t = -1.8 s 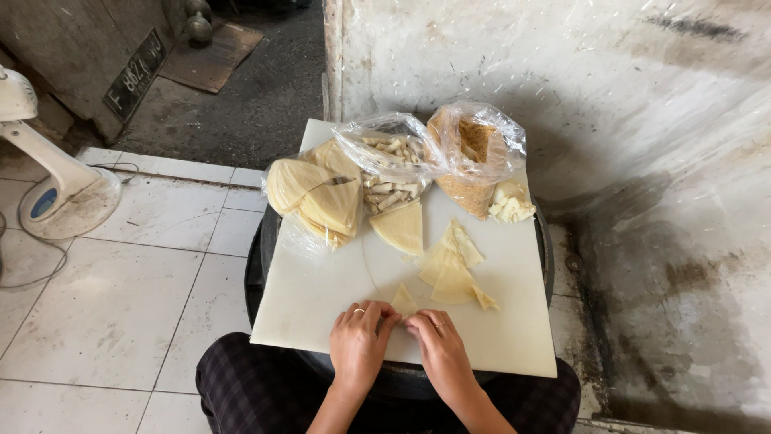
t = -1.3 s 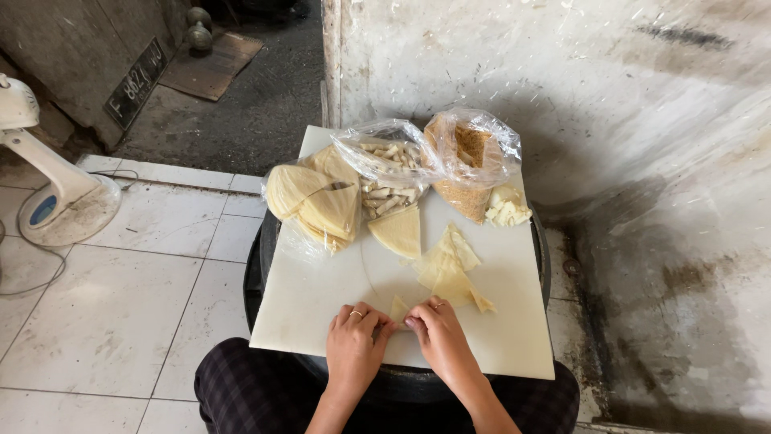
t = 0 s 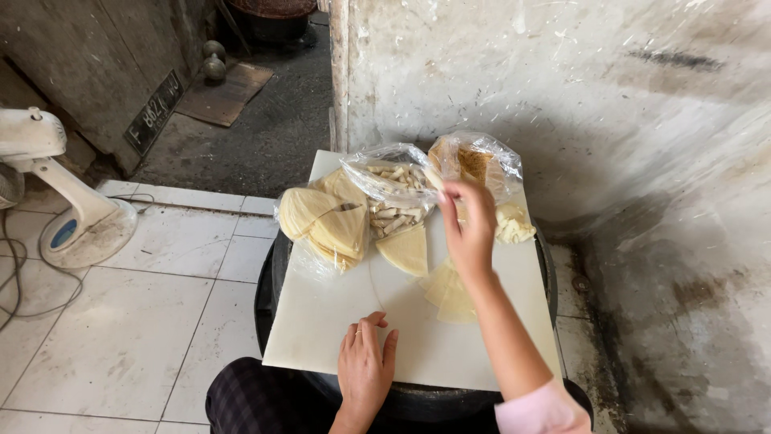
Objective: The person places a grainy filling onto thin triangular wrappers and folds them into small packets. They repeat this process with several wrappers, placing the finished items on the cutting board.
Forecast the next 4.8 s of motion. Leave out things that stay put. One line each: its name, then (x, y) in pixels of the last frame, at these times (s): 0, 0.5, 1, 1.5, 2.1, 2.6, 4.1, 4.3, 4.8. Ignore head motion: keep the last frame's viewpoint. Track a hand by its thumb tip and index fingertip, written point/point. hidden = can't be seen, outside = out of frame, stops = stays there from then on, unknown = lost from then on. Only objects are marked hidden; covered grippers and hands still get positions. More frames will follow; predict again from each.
thin triangular wrapper: (457, 301) (459, 287) (477, 277) (459, 292) (429, 318) stops
small pale folded scoop: (492, 312) (492, 312) (492, 312) (494, 300) (496, 285) (475, 160) (450, 283) (435, 309) (435, 316)
left hand: (393, 334)/(380, 317) (412, 337)/(407, 312) (451, 337)/(440, 301) (404, 312)/(395, 299) (410, 320)/(394, 313) (408, 320)/(394, 313) (407, 326)/(395, 315) (404, 323)/(394, 314) (407, 327)/(398, 321)
right hand: (442, 196)/(447, 188) (455, 323)/(454, 311) (485, 269)/(481, 268) (471, 287)/(467, 279) (503, 290)/(502, 280) (485, 166)/(482, 156) (459, 291)/(457, 279) (446, 315)/(443, 305) (447, 324)/(440, 314)

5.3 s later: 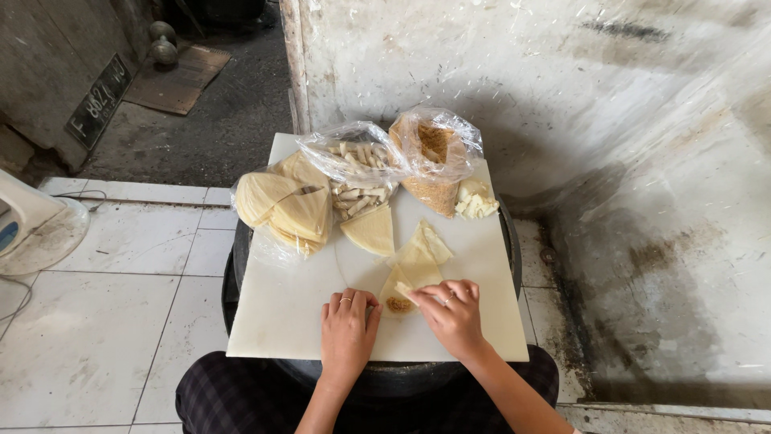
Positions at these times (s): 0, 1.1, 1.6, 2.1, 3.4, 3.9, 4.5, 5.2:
small pale folded scoop: (405, 291) (434, 272) stops
left hand: (378, 307)/(371, 306) (385, 311)/(383, 309) (389, 293)/(386, 291) (394, 309)/(388, 299) (387, 304)/(378, 303) stops
right hand: (418, 298)/(412, 291) (412, 308)/(412, 292) (404, 296)/(407, 286) (405, 303)/(405, 298) (408, 305)/(409, 302) (407, 307)/(409, 303) (402, 314)/(411, 309) (406, 312)/(406, 309)

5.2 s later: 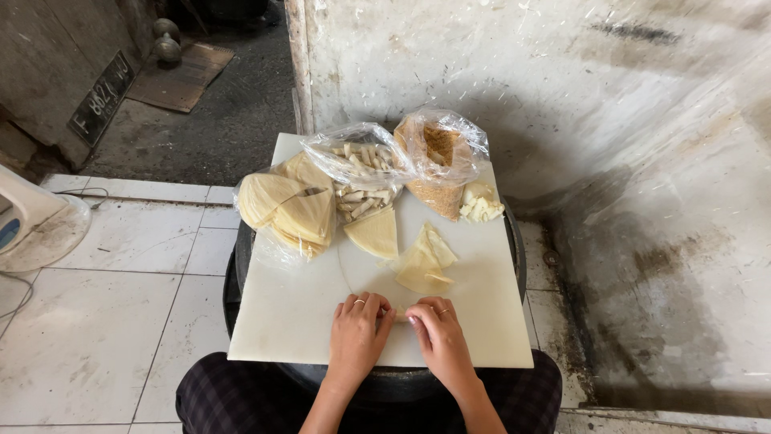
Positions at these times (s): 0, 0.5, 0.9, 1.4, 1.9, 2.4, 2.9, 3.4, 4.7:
thin triangular wrapper: (400, 315) (398, 313) (401, 309) (394, 300) (398, 305) (398, 304) (402, 316) stops
left hand: (393, 312)/(384, 311) (394, 310)/(384, 307) (394, 311)/(386, 303) (388, 309)/(384, 298) (392, 312)/(387, 302) (393, 312)/(385, 298) (402, 325)/(397, 308) stops
right hand: (411, 317)/(410, 315) (418, 321)/(408, 311) (425, 321)/(407, 297) (414, 315)/(405, 294) (411, 315)/(405, 299) (413, 316)/(407, 298) (411, 319)/(407, 303) stops

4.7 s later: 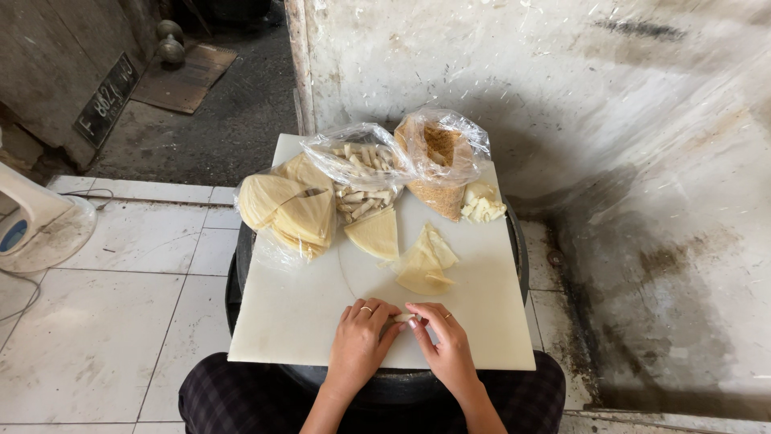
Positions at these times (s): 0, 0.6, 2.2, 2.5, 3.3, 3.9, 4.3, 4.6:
thin triangular wrapper: (405, 317) (384, 302) hidden hidden hidden hidden hidden hidden
thin triangular wrapper: (418, 271) (418, 271) (418, 271) (418, 271) (424, 262) (443, 258) (477, 237) (494, 229)
left hand: (402, 325)/(394, 313) (384, 309)/(375, 297) unknown
right hand: (411, 320)/(410, 304) (426, 316)/(425, 301) (430, 317)/(428, 301) (436, 311)/(436, 295) (424, 296)/(423, 292) (456, 260)/(454, 260) (501, 229)/(498, 229) (512, 228)/(509, 226)

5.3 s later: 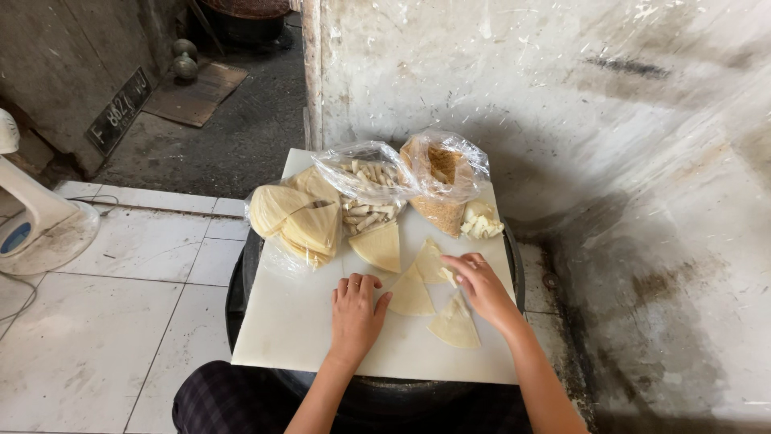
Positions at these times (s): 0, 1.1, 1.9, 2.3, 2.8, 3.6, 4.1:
small pale folded scoop: (448, 276) (453, 159) (446, 164) (453, 163) (435, 255) (396, 290) (448, 167)
left hand: (388, 294)/(376, 286) (395, 304)/(381, 295) stops
right hand: (461, 279)/(445, 262) (471, 159)/(469, 154) (459, 167)/(457, 163) (473, 169)/(474, 164) (455, 259)/(454, 254) (425, 301)/(420, 296) (471, 173)/(470, 168)

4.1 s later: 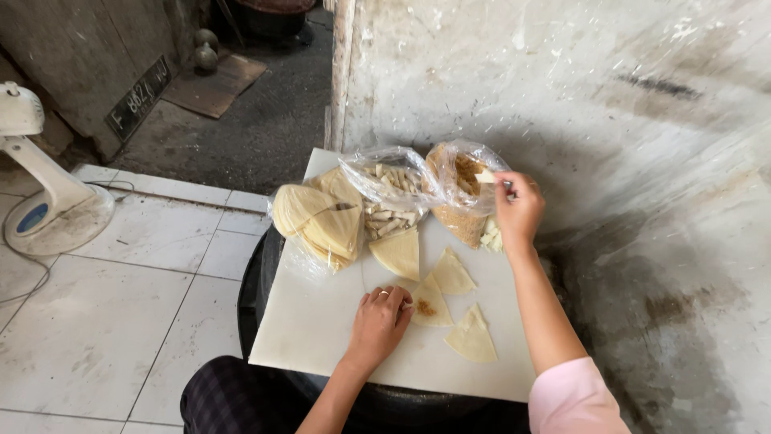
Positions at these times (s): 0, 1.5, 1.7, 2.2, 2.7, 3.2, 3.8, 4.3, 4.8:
small pale folded scoop: (485, 177) (497, 222) (469, 261) (455, 271) (500, 211) (474, 174) (467, 167) (484, 176) (498, 298)
right hand: (499, 182)/(499, 177) (511, 227)/(512, 222) (481, 263)/(481, 257) (468, 277)/(465, 272) (514, 220)/(517, 213) (474, 175)/(473, 169) (475, 171)/(476, 165) (496, 182)/(500, 176) (511, 304)/(512, 296)

